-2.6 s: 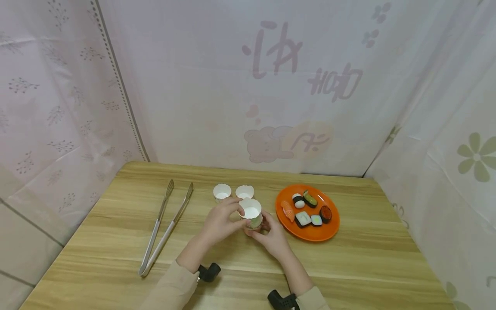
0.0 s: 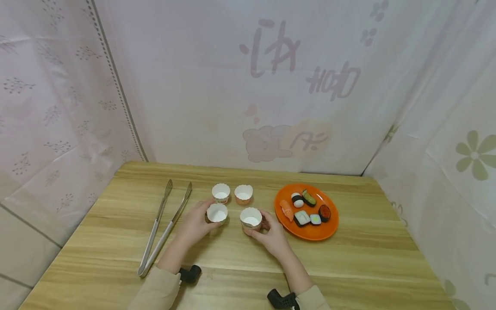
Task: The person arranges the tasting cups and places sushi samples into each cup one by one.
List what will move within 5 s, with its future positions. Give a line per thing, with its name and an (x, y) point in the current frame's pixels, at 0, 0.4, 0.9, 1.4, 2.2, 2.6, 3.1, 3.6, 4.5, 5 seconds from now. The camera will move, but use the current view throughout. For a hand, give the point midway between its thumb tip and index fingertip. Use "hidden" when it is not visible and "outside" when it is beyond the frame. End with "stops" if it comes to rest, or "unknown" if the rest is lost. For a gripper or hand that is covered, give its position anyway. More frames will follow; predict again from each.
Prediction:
left hand: (227, 212) (228, 212) (229, 212) (229, 212) (233, 208) (235, 208) (242, 211) (249, 215) (254, 223) (254, 228)

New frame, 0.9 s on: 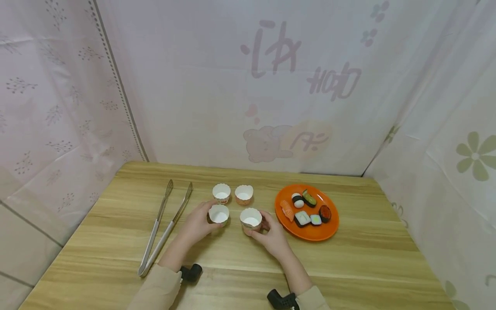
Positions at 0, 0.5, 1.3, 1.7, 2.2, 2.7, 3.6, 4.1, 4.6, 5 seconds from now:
left hand: (229, 213) (230, 212) (234, 208) (236, 208) (242, 211) (249, 215) (255, 224) (254, 228) stops

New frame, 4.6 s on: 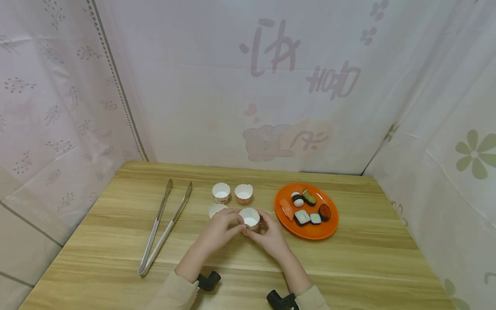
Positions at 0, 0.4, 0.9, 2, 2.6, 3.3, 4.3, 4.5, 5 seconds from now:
brown patterned paper cup: (250, 218) (249, 217) (248, 216) (246, 211) (242, 206) (238, 203) (241, 210) stops
light green paper cup: hidden hidden hidden (252, 221) (252, 219) (255, 218) (262, 215) stops
pink-orange paper cup: (251, 225) (251, 225) (251, 225) (252, 225) (252, 225) (256, 223) (262, 220) stops
left hand: (253, 228) (252, 227) (252, 225) (250, 219) (246, 215) (242, 212) (246, 217) stops
right hand: (258, 220) (258, 220) (257, 219) (258, 220) (260, 220) (264, 219) (271, 215) stops

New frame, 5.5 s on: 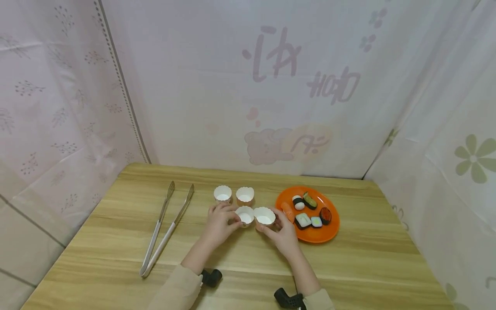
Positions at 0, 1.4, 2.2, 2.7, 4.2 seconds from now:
light green paper cup: (264, 217) (266, 218) (267, 224) (266, 228) (264, 227)
pink-orange paper cup: (264, 222) (266, 223) (267, 228) (266, 232) (266, 233)
left hand: (250, 225) (262, 218) (269, 228) (268, 235) (266, 234)
right hand: (273, 217) (275, 218) (276, 224) (276, 229) (275, 229)

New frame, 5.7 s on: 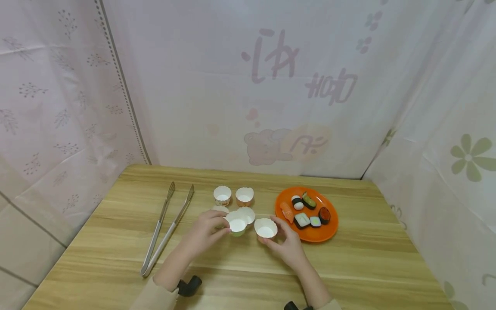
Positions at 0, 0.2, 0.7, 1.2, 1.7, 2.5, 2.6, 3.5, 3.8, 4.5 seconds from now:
light green paper cup: (236, 224) (230, 226) (222, 233) (217, 239) (216, 240) (216, 241) (216, 241) hidden hidden hidden
left hand: (239, 230) (233, 233) (224, 241) (219, 246) (219, 247) (222, 240) (224, 236) (249, 228) (256, 231) (260, 239)

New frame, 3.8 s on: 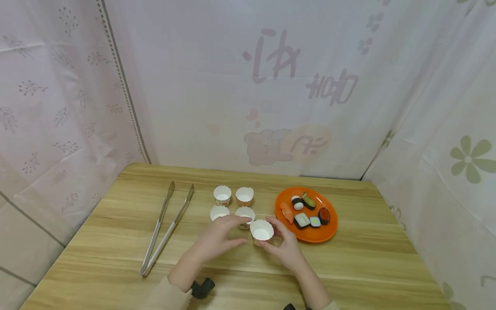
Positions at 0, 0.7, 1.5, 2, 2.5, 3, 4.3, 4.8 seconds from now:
pink-orange paper cup: (262, 232) (260, 233) (259, 232) (253, 233) (249, 235) (246, 238) stops
left hand: (257, 231) (260, 239) (259, 242) (255, 242) (250, 245) (248, 247) (248, 246) (236, 235)
right hand: (272, 230) (269, 231) (269, 232) (270, 231) (272, 231) (275, 231) (297, 224) (317, 217)

